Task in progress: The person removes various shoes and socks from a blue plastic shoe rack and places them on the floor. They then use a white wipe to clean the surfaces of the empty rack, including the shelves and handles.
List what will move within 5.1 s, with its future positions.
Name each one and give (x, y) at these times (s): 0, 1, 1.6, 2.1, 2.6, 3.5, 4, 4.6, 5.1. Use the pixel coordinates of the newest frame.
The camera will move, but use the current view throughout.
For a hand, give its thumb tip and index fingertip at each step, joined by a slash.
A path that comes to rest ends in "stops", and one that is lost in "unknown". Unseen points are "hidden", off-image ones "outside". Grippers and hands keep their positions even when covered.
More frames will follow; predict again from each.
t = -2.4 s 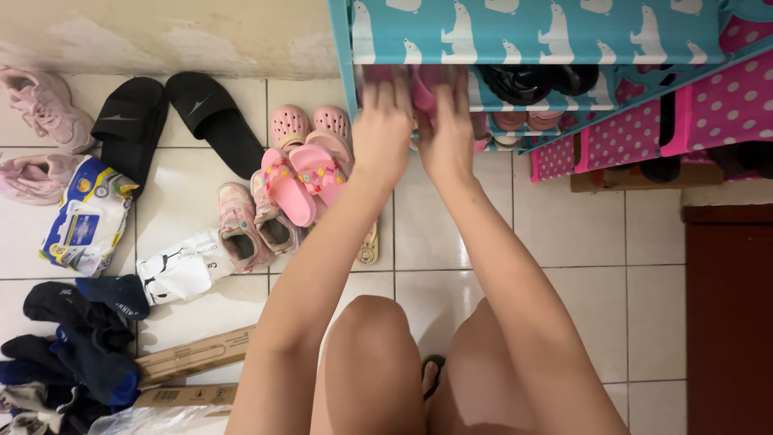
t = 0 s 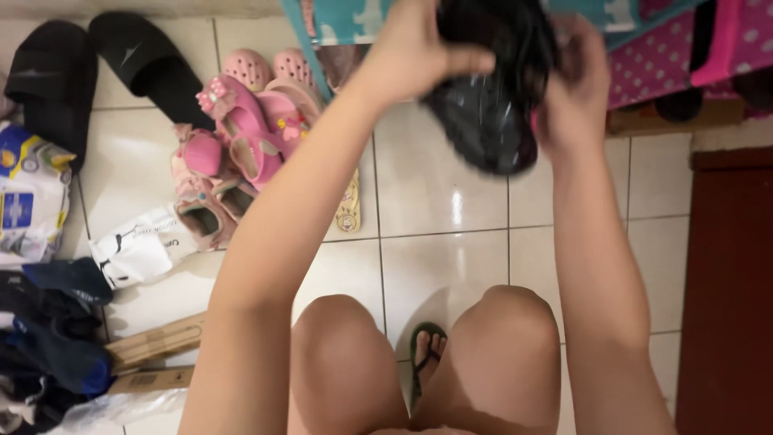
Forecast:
blue polar bear shoe rack: (399, 24) (399, 24) (399, 24) (399, 24) (399, 24) (399, 24) (399, 24) (524, 23) (510, 113)
pair of black boots: (489, 85) (154, 197) (128, 209) (128, 209) (128, 209) (128, 209) hidden hidden hidden
pair of dusty pink ballet flats: (342, 63) (342, 63) (364, 56) (373, 83) (263, 180) (145, 204) (142, 191) stops
pair of bright pink heeled sandals: hidden (438, 63) (452, 63) (447, 79) (381, 160) (204, 164) (206, 170) stops
right hand: (535, 75)/(566, 26) (424, 101)/(437, 50) (445, 96)/(450, 74) (453, 121)/(463, 101) (411, 215)/(411, 199) (224, 200)/(210, 184) (647, 49)/(737, 23) (670, 28)/outside (668, 171)/(718, 158)

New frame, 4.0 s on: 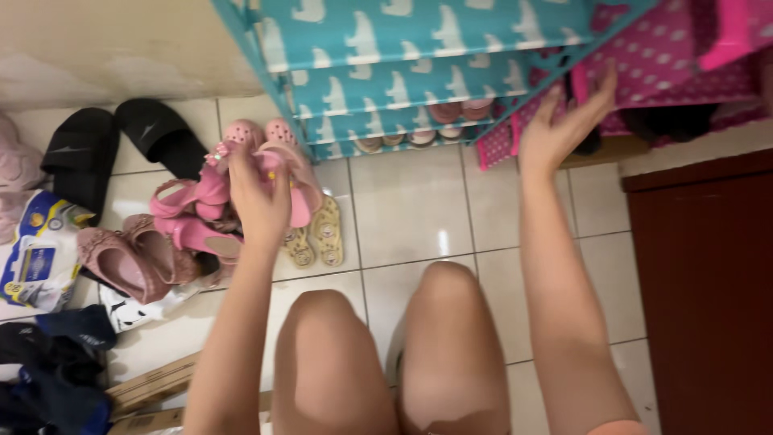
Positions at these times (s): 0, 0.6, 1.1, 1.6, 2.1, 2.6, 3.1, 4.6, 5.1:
blue polar bear shoe rack: (417, 66) (423, 78) (441, 139) (472, 180) stops
pair of mauve flower sandals: (460, 111) (460, 111) (460, 111) (460, 111) (459, 172) (459, 227) (458, 278) (246, 320) (269, 307)
left hand: (283, 166)/(246, 140) (302, 122)/(286, 105) (309, 156)/(290, 145) (329, 208)/(311, 185) (406, 259)/(402, 246) (455, 200)/(460, 190) (438, 266)/(435, 254) (254, 301)/(231, 297) (402, 282)/(397, 263)
right hand: (550, 90)/(603, 67) (570, 73)/(603, 51) (595, 182)/(628, 167) (599, 254)/(626, 241) (483, 257)/(493, 244) (482, 227)/(488, 217) (478, 283)/(481, 274) (350, 299)/(328, 270) (469, 276)/(490, 256)

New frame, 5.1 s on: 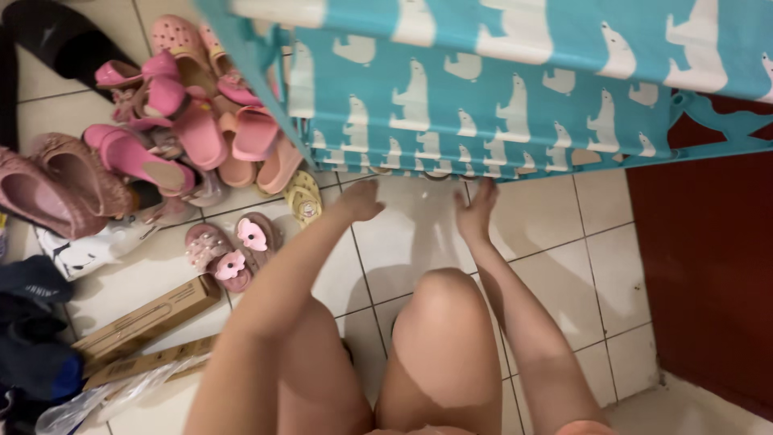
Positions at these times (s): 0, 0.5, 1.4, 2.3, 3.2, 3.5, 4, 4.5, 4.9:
pair of white and lilac sneakers: (449, 175) (458, 160) (217, 225) (235, 274) stops
pair of cream shoes with pearls: (434, 221) (434, 221) (434, 221) (353, 150) (299, 232) (176, 255) (160, 287) stops
pair of grey and green fuzzy slippers: hidden hidden hidden (437, 166) (444, 180) (402, 239) (227, 181) (194, 191) (190, 209)
left hand: (385, 204)/(376, 184) (429, 184)/(426, 169) (228, 274)/(207, 266) (365, 175)/(352, 137) (309, 283)/(291, 248) (236, 276)/(193, 270) (212, 277)/(197, 270) (253, 314)/(197, 289) (137, 297)/(89, 279)
right hand: (455, 192)/(477, 170) (458, 178)/(465, 171) (295, 266)/(261, 246) (419, 162)/(446, 135) (441, 191)/(450, 194) (429, 259)/(428, 253) (248, 228)/(262, 215) (208, 264)/(170, 224) (179, 286)/(132, 246)

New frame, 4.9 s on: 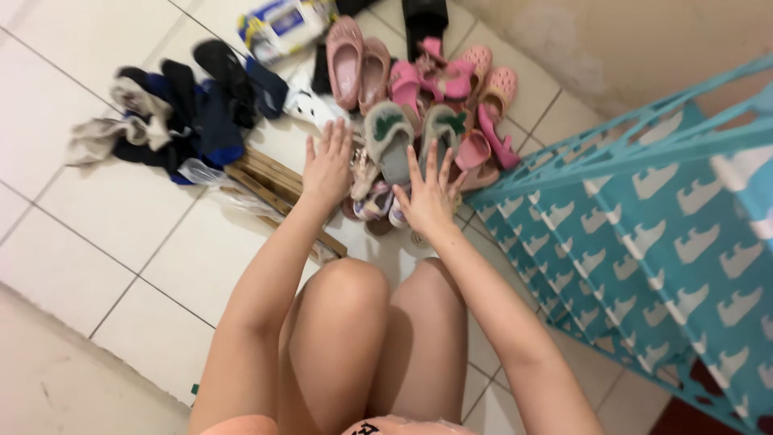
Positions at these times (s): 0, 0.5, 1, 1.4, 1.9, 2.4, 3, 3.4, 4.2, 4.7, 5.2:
pack of wet wipes: (286, 27) (286, 27) (294, 31) (285, 17) (328, 56) (433, 201) (441, 143) (436, 157) (435, 157) (442, 154) (449, 155)
left hand: (350, 169)/(347, 134) (301, 96)/(295, 91) (289, 46)/(280, 33) outside (285, 14)/(280, 10) (439, 170)/(434, 162) (458, 174)/(456, 163) (428, 170)/(433, 165) (420, 174)/(425, 171) stops
right hand: (394, 192)/(410, 149) (363, 156)/(383, 110) (392, 165)/(424, 129) (405, 211)/(442, 180) (471, 336)/(521, 315) (495, 332)/(542, 303) (471, 276)/(503, 246) (433, 226)/(456, 191) (422, 223)/(438, 195) (415, 217)/(423, 186) (417, 215)/(421, 186)

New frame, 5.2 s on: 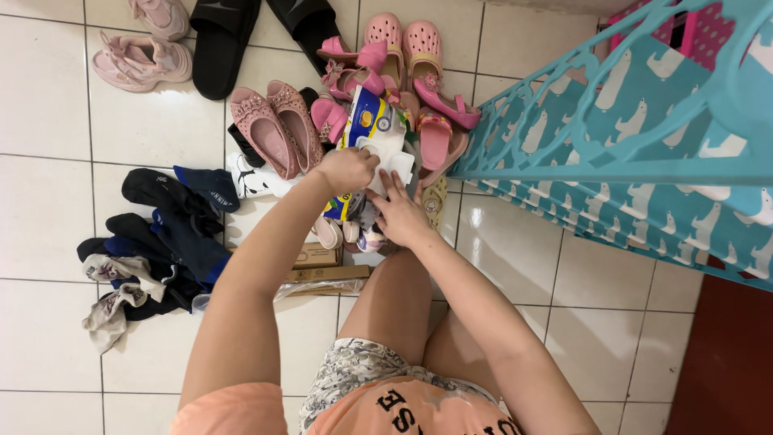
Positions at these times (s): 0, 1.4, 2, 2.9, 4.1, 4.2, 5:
blue polar bear shoe rack: (634, 151) (634, 151) (634, 151) (723, 145) outside outside (752, 187)
pack of wet wipes: (372, 147) (377, 157) (375, 181) stops
white wipe: (377, 155) (368, 154) (605, 364) (739, 189) outside outside outside
left hand: (359, 179)/(359, 175) (358, 153)/(350, 143) (605, 393)/(618, 365) (743, 225)/(722, 196) outside outside outside
right hand: (379, 222)/(367, 192) (404, 235)/(417, 190) (607, 363)/(605, 349) outside outside outside outside

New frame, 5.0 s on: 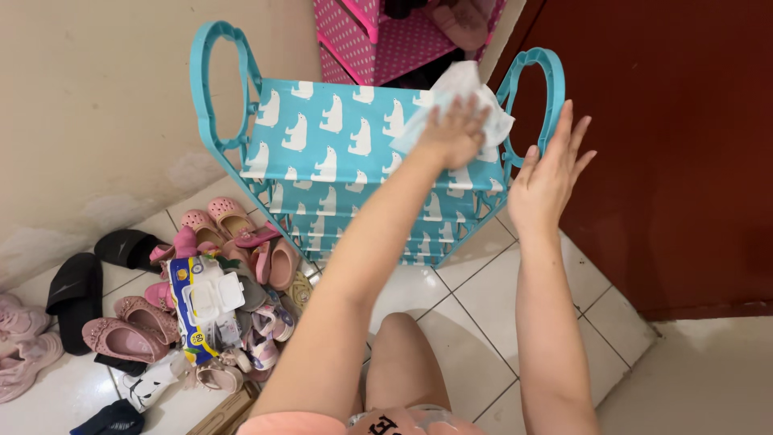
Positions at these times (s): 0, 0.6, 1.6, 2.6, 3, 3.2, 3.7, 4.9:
blue polar bear shoe rack: (368, 163) (376, 163) (365, 168) (386, 181) (392, 172) (380, 179) (388, 177) (402, 187)
white wipe: (459, 109) (319, 105) (464, 169) (386, 182) (274, 183) (262, 199) (211, 129) (212, 196)
left hand: (473, 134)/(480, 104) (366, 94)/(342, 76) (461, 204)/(467, 201) (433, 218)/(441, 184) (292, 202)/(285, 185) (255, 218)/(254, 205) (219, 169)/(192, 134) (204, 199)/(205, 178)
right hand: (534, 141)/(568, 105) (535, 144)/(571, 106) (527, 155)/(578, 116) (435, 213)/(452, 167) (430, 217)/(441, 185) (415, 218)/(427, 183) (333, 214)/(329, 180) (341, 225)/(337, 195)

